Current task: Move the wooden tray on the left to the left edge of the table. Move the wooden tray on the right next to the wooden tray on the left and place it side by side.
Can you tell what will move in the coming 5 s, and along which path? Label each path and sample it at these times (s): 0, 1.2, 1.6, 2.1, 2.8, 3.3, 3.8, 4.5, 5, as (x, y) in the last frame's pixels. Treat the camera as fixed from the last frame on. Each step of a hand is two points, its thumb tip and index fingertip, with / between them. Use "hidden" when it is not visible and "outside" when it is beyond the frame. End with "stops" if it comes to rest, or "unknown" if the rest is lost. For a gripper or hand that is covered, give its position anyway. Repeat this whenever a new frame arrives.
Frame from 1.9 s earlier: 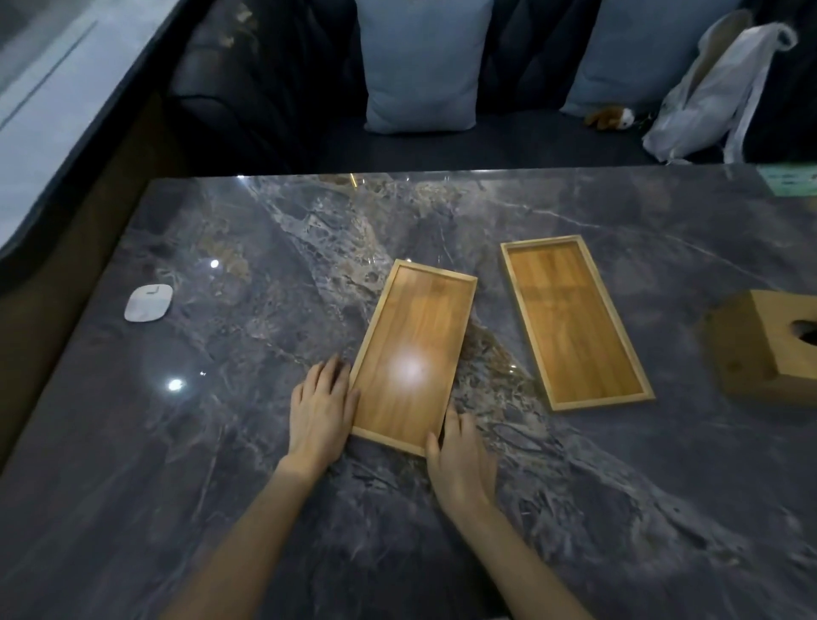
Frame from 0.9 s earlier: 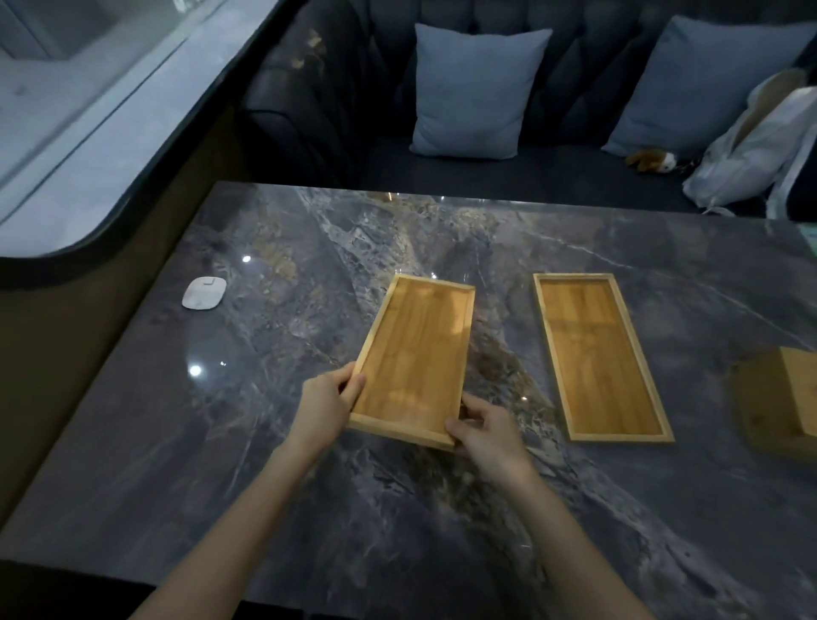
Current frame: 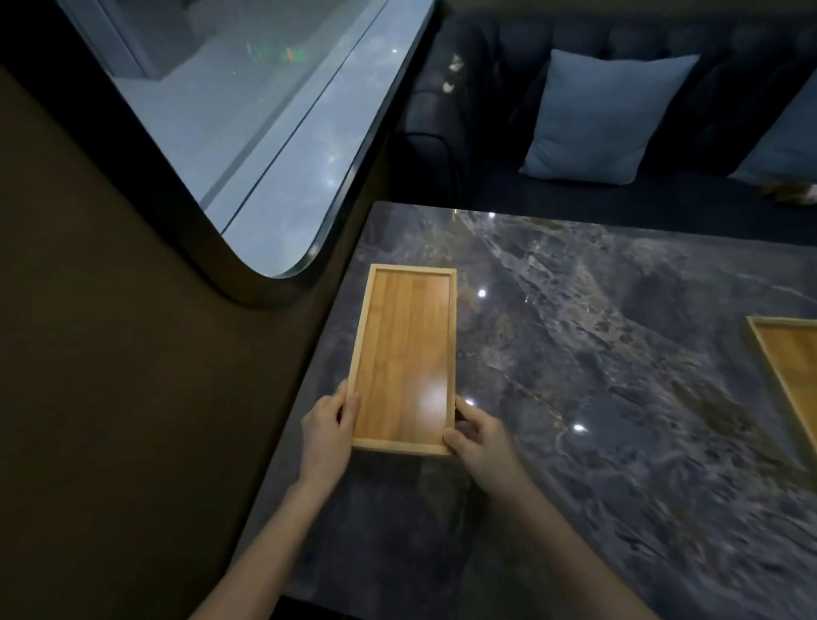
rectangular wooden tray: (407, 354) (370, 359) (366, 355) (366, 351) (358, 351) stops
rectangular wooden tray: (794, 371) (794, 371) (794, 371) (794, 371) (794, 371) (794, 371) (802, 410) (791, 408) (756, 372)
left hand: (354, 392)/(356, 383) (315, 386)/(313, 383) (306, 390)/(303, 366) (305, 387)/(303, 366) (455, 340)/(442, 346) (751, 383)/(724, 365) outside/(795, 401) (811, 435)/(798, 432) (785, 407)/(776, 393)
right hand: (447, 433)/(442, 393) (392, 417)/(390, 390) (383, 416)/(381, 397) (383, 413)/(385, 397) (510, 389)/(514, 399) outside outside outside outside

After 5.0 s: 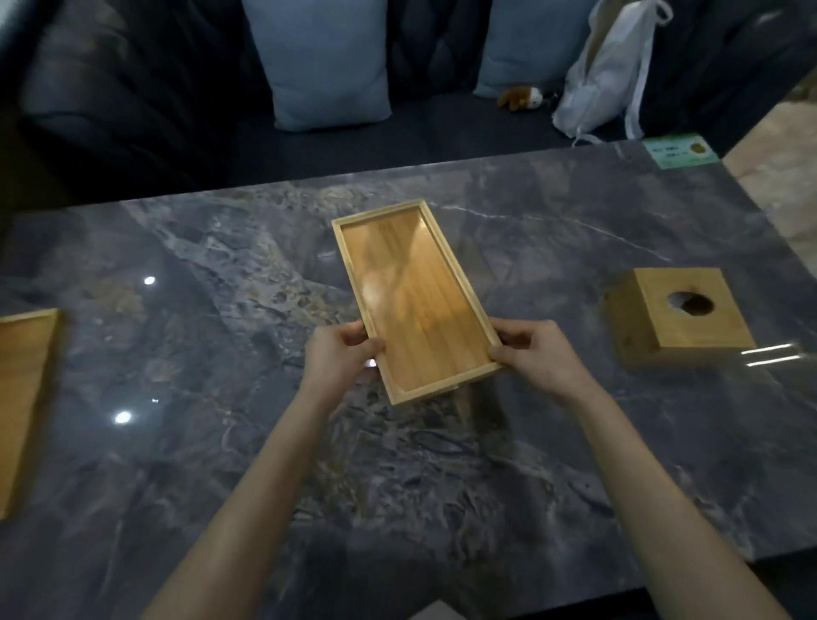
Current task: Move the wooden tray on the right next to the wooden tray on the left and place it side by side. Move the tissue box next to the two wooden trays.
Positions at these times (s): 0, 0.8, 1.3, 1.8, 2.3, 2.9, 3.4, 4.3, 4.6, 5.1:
rectangular wooden tray: (415, 299) (138, 354) (116, 386) (125, 385) (121, 388) (103, 394) (104, 394) (101, 395) (99, 387) (99, 387)
left hand: (378, 341)/(380, 327) (62, 424)/(72, 400) (57, 441)/(67, 428) (67, 434)/(74, 427) (48, 441)/(62, 434) (24, 457)/(34, 430) (15, 530)/outside (14, 529)/(20, 490) (9, 501)/(26, 470) (154, 364)/(150, 356)
right hand: (490, 353)/(480, 321) (203, 428)/(212, 384) (161, 442)/(165, 406) (160, 441)/(164, 411) (152, 449)/(158, 416) (145, 456)/(146, 425) (137, 464)/(140, 429) (126, 467)/(140, 437) (119, 468)/(136, 456) (236, 410)/(250, 416)

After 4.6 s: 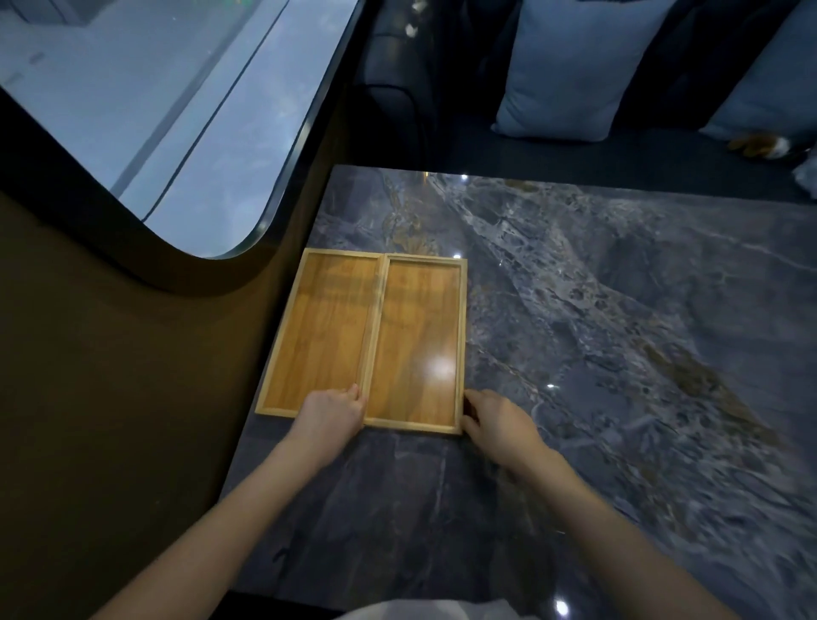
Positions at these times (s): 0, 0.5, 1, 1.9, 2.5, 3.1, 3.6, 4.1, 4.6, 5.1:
wooden tissue box: hidden outside outside outside outside outside (600, 360) (342, 449) (274, 498) (265, 493)
left hand: (361, 411)/(364, 387) (562, 331)/(535, 322) outside outside outside outside (569, 342)/(559, 327) (272, 449)/(271, 422) (211, 502)/(206, 476) (202, 494)/(196, 471)
right hand: (460, 412)/(464, 405) (653, 398)/(651, 407) outside outside outside outside (701, 386)/(677, 404) (405, 462)/(416, 482) (324, 496)/(331, 513) (312, 501)/(319, 496)

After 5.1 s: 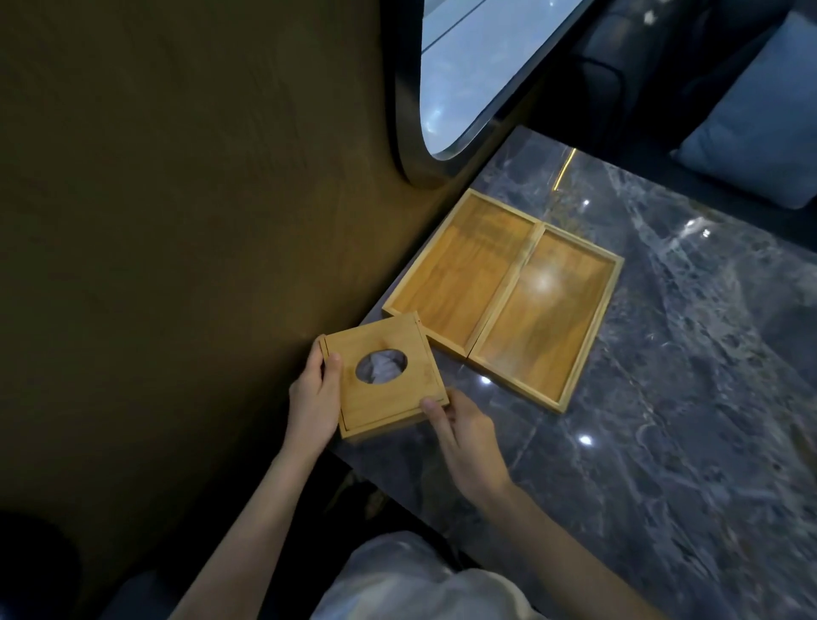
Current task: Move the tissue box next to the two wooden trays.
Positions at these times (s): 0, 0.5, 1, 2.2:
wooden tissue box: (382, 373) (379, 372) (380, 372) (373, 349)
left hand: (336, 348)/(329, 330) (327, 346)/(337, 352) (345, 425)/(325, 411) (323, 360)/(323, 354)
right hand: (427, 397)/(425, 399) (425, 390)/(426, 408) (419, 299)/(400, 307) (432, 336)/(426, 327)

